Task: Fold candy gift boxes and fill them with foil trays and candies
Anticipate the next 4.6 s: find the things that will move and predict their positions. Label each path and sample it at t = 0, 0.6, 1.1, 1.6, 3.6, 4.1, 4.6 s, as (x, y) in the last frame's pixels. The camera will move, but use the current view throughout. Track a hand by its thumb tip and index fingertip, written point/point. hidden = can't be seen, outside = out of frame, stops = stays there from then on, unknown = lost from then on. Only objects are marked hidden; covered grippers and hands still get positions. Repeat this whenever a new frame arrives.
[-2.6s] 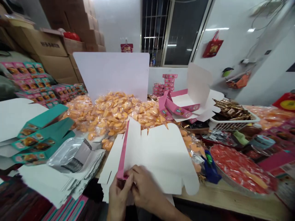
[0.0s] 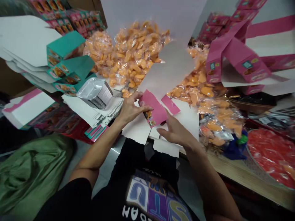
pink cardboard gift box: (156, 104) (153, 107) (164, 110) (158, 111) (165, 111) stops
left hand: (154, 109)/(146, 98) (138, 109)/(133, 106) (144, 114)/(141, 110) (142, 108)/(138, 104) unknown
right hand: (155, 127)/(150, 107) (168, 111)/(172, 98) (174, 111)/(181, 95) (174, 112)/(176, 101) (194, 176)/(189, 171) unknown

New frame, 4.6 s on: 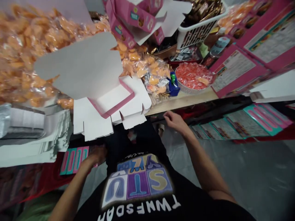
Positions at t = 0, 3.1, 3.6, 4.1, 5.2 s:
small foil tray: hidden (98, 107) (108, 98) (111, 98) (109, 98)
left hand: (113, 149)/(109, 153) (91, 104)/(90, 103) (111, 110)/(116, 109) (116, 108)/(118, 108) (114, 110)/(115, 110)

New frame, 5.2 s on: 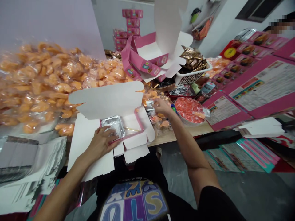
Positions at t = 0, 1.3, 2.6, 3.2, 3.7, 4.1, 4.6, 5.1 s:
small foil tray: (113, 127) (121, 126) stops
wrapped orange candy: hidden hidden hidden (55, 117) (94, 116) (125, 114) (138, 112) (125, 117)
wrapped orange candy: hidden hidden hidden hidden (121, 118) (139, 125) stops
left hand: (117, 140)/(118, 139) (125, 139)/(122, 138) unknown

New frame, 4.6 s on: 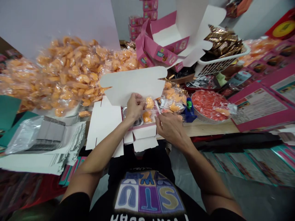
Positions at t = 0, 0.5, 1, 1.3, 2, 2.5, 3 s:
wrapped orange candy: (149, 103) (136, 105) stops
wrapped orange candy: hidden hidden hidden (158, 92) (133, 111) stops
left hand: (144, 103)/(142, 99) (138, 128)/(140, 119) (124, 123)/(132, 117) (121, 125)/(131, 119) (124, 127)/(133, 121) (117, 123)/(128, 118) (124, 125)/(134, 119)
right hand: (156, 117)/(157, 120) (147, 117)/(148, 115) (192, 99)/(187, 97) (164, 95)/(163, 93) (138, 107)/(140, 110) (161, 86)/(156, 80) unknown

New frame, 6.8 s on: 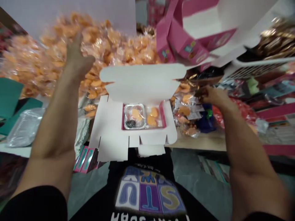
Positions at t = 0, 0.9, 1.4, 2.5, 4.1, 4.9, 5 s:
gold foil sachet: (199, 94) (153, 115) (156, 115) (156, 115) hidden hidden hidden
right hand: (203, 99)/(204, 93) (160, 116)/(156, 110) (179, 101)/(178, 93) (177, 91)/(178, 86) (178, 98)/(171, 100) (166, 111)/(157, 103) (165, 111)/(157, 103)

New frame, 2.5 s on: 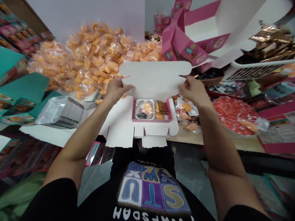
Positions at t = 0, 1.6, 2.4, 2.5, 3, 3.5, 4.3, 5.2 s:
pink cardboard gift box: (152, 106) (147, 102) (149, 101) (150, 100) (147, 101) (148, 104) (157, 108) (156, 108)
left hand: (132, 84)/(126, 80) (141, 97)/(135, 93) (128, 85)/(125, 90) (128, 87)/(127, 91) (135, 92)/(138, 89) (147, 99)/(150, 95) (163, 108)/(165, 105) (163, 108)/(166, 104)
right hand: (180, 85)/(180, 81) (180, 89)/(174, 91) (168, 101)/(161, 94) (168, 102)/(161, 94) (165, 103)/(161, 97) (166, 101)/(157, 97) (210, 118)/(210, 120) (210, 124)/(217, 131)

